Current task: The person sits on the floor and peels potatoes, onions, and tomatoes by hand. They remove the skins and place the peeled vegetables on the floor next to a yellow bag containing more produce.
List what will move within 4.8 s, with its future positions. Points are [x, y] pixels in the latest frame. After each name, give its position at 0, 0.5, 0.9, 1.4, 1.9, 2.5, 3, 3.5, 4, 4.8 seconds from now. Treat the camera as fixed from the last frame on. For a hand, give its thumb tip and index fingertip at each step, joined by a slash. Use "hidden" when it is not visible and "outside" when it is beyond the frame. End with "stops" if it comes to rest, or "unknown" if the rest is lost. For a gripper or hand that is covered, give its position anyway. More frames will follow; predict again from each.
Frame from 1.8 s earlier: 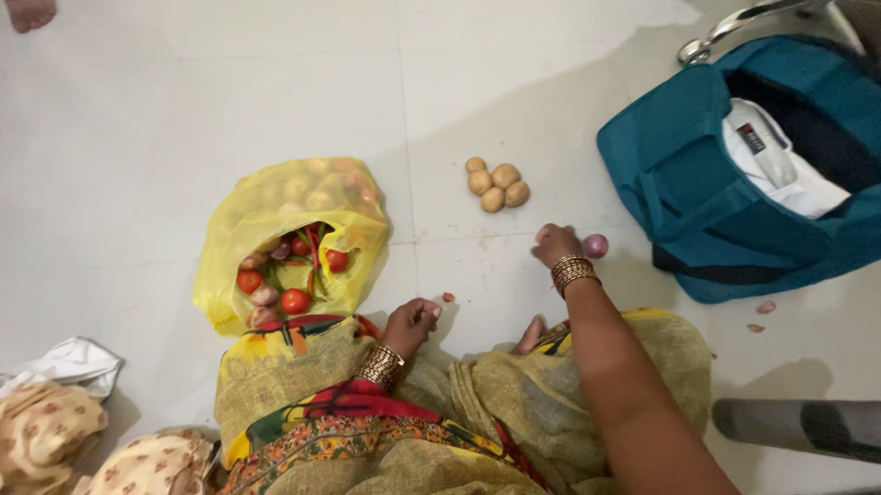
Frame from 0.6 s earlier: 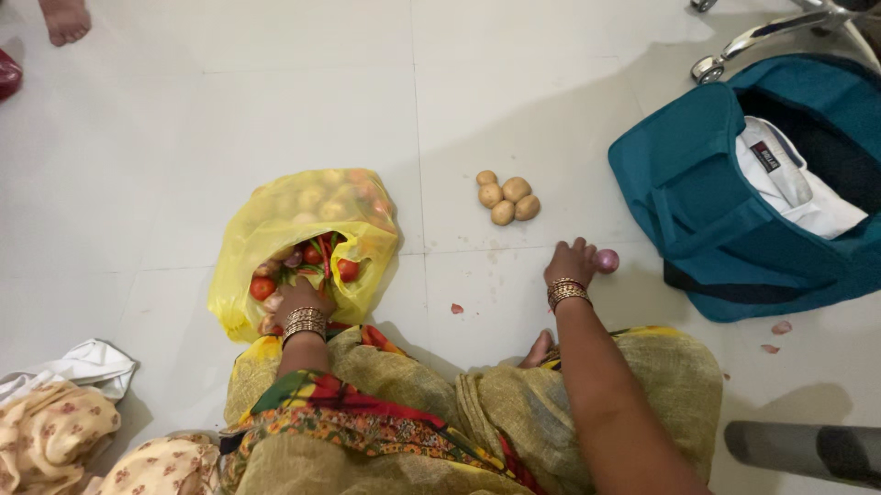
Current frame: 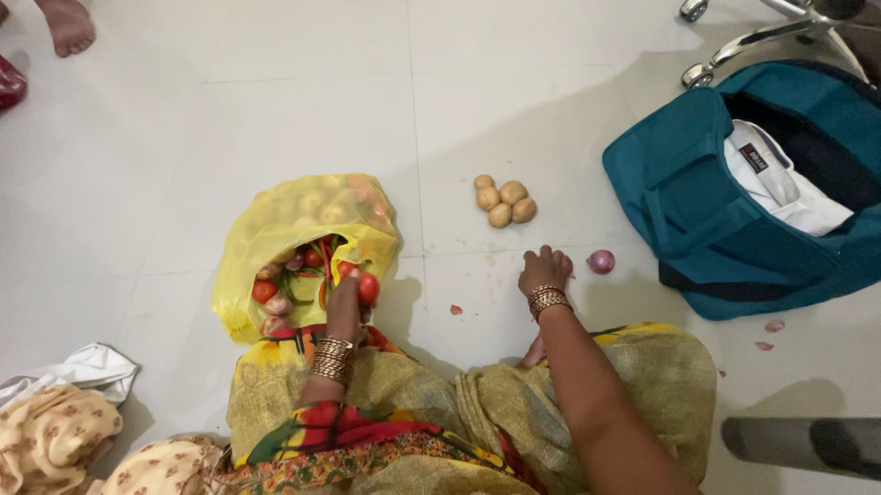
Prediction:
red tomato: [366, 289] [429, 308] [441, 312] [462, 317] [431, 316] [439, 308] [447, 310] [428, 316] [451, 309] [439, 308]
left hand: [353, 273]/[367, 288] [420, 294]/[426, 303] [426, 297]/[444, 315] [464, 328]/[460, 305] [416, 299]/[438, 328] [427, 305]/[440, 317] [449, 321]/[449, 312] [410, 298]/[431, 317] [452, 322]/[452, 315] [440, 307]/[449, 316]
right hand: [525, 274]/[527, 261] [438, 326]/[429, 296] [432, 324]/[437, 298] [477, 294]/[452, 306] [434, 325]/[427, 296] [444, 313]/[438, 294] [460, 297]/[444, 295] [427, 324]/[423, 294] [466, 292]/[445, 294] [447, 302]/[438, 298]

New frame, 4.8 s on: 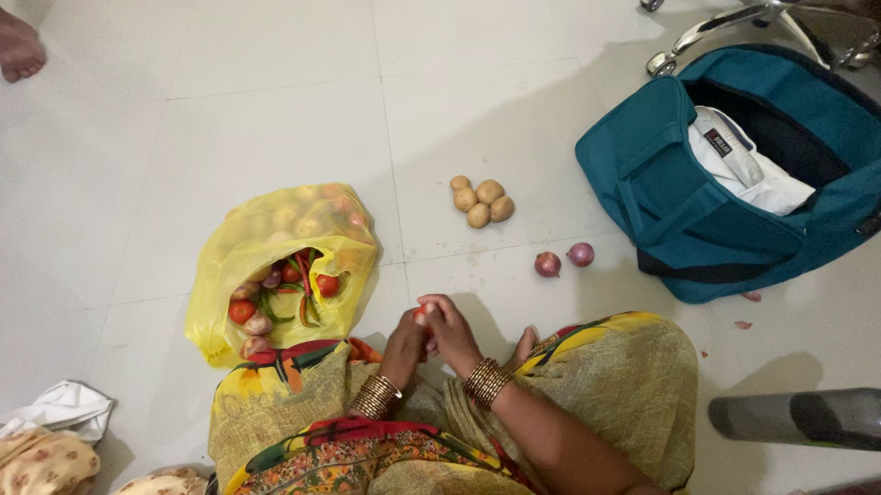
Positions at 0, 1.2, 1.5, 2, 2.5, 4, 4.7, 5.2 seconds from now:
left hand: [421, 314]/[432, 322] [426, 318]/[428, 315] [391, 304]/[413, 337] [433, 323]/[432, 313] [400, 306]/[418, 325] [402, 307]/[418, 326] [436, 324]/[438, 323] [403, 310]/[410, 319]
right hand: [428, 309]/[419, 304] [433, 306]/[421, 300] [407, 328]/[406, 299] [438, 303]/[427, 292] [417, 320]/[412, 302] [416, 315]/[409, 301] [441, 300]/[424, 302] [409, 328]/[407, 308]

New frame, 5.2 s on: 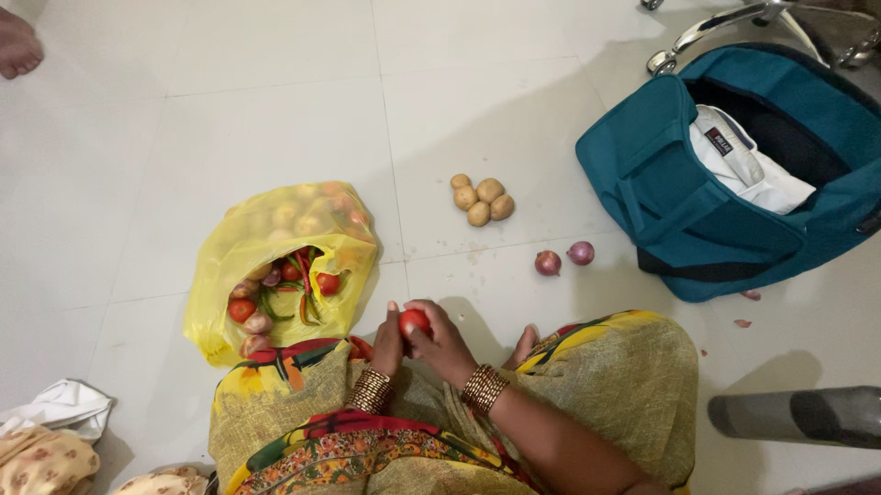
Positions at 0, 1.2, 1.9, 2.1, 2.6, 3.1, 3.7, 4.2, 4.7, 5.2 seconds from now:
red tomato: [413, 323] [428, 312] [430, 311] [422, 310] [418, 317] [417, 306] [437, 311] [411, 314] [429, 314] [410, 323]
left hand: [404, 308]/[411, 317] [432, 321]/[435, 323] [433, 326]/[434, 316] [428, 318]/[430, 318] [414, 313]/[418, 314] [415, 309]/[423, 312] [440, 325]/[444, 322] [401, 305]/[413, 318] [438, 325]/[436, 316] [401, 307]/[412, 319]
right hand: [410, 326]/[408, 306] [439, 298]/[425, 298] [441, 296]/[427, 297] [434, 300]/[421, 294] [413, 323]/[410, 300] [424, 308]/[416, 293] [448, 293]/[433, 299] [409, 331]/[406, 296] [442, 297]/[424, 298] [408, 324]/[399, 306]

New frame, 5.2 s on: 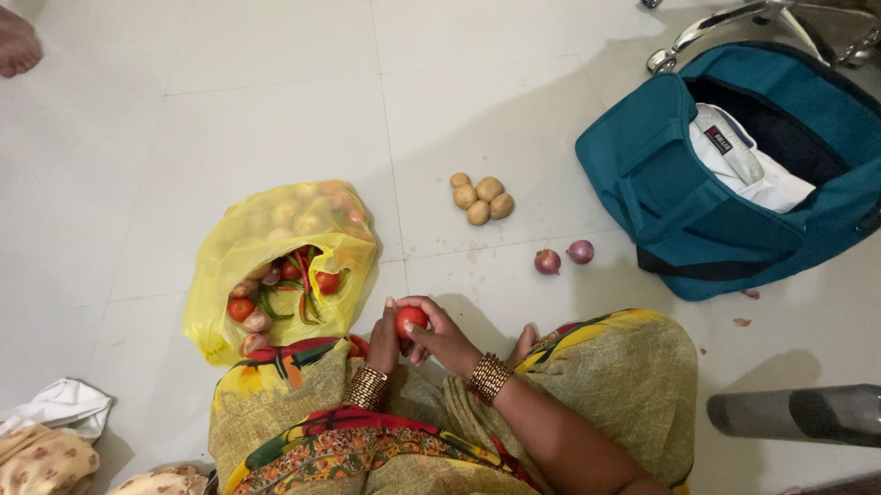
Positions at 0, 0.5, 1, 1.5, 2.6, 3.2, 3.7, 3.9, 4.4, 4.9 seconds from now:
red tomato: [410, 322] [424, 311] [416, 321] [421, 310] [417, 315] [429, 310] [424, 307] [429, 308] [416, 324] [424, 311]
left hand: [401, 305]/[412, 317] [428, 318]/[434, 316] [404, 306]/[418, 319] [425, 318]/[430, 321] [406, 310]/[416, 323] [433, 320]/[435, 323] [419, 313]/[425, 320] [428, 316]/[434, 321] [394, 302]/[417, 329] [430, 319]/[431, 325]
right hand: [408, 322]/[399, 304] [437, 297]/[421, 293] [411, 321]/[405, 308] [432, 297]/[416, 296] [422, 307]/[410, 300] [441, 296]/[425, 295] [427, 306]/[425, 294] [434, 301]/[428, 294] [411, 325]/[406, 306] [435, 298]/[420, 299]

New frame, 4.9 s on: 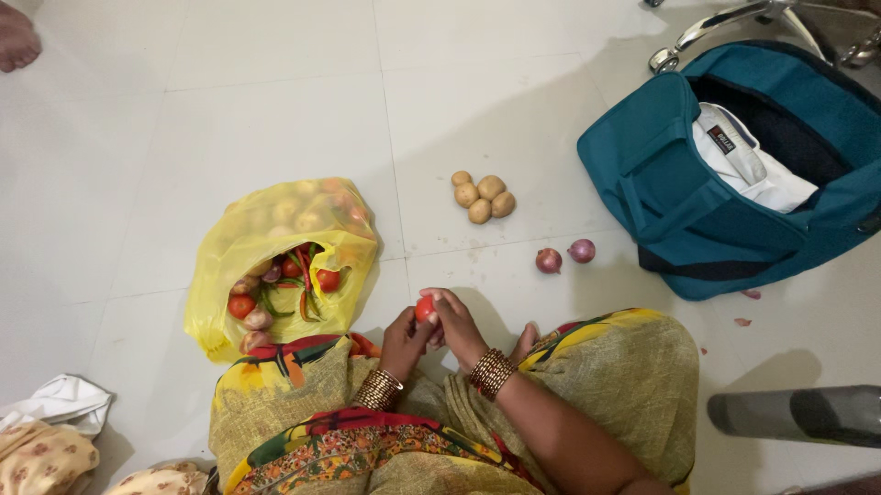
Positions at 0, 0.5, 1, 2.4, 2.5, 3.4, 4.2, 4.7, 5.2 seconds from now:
left hand: [431, 316]/[433, 322] [402, 304]/[416, 313] [402, 298]/[418, 318] [423, 310]/[434, 320] [407, 301]/[423, 320] [435, 322]/[427, 294] [432, 321]/[423, 298] [405, 300]/[421, 317] [434, 320]/[423, 300]
right hand: [437, 296]/[422, 296] [410, 323]/[411, 295] [419, 310]/[416, 287] [438, 292]/[422, 295] [426, 300]/[418, 298] [439, 296]/[427, 290] [438, 297]/[427, 286] [417, 316]/[416, 294] [442, 296]/[428, 296]

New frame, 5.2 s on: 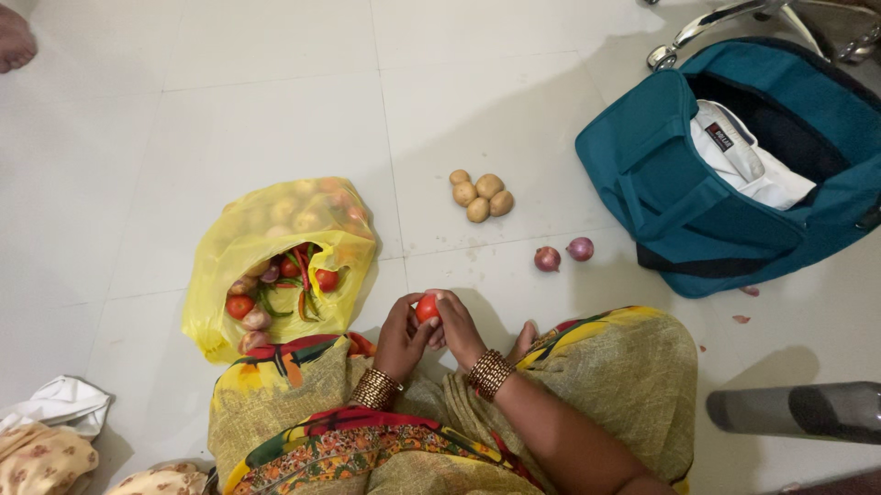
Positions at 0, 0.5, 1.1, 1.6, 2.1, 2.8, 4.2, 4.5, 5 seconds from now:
left hand: [434, 320]/[423, 299] [429, 317]/[423, 291] [411, 301]/[423, 300] [438, 324]/[424, 292] [420, 307]/[425, 302] [414, 305]/[424, 299] [413, 302]/[434, 319] [416, 305]/[431, 311] [419, 307]/[416, 295]
right hand: [441, 295]/[427, 295] [437, 295]/[426, 294] [421, 308]/[424, 291] [445, 291]/[427, 307] [427, 303]/[424, 293] [425, 302]/[417, 288] [425, 307]/[416, 297] [424, 306]/[417, 291] [431, 300]/[426, 297]

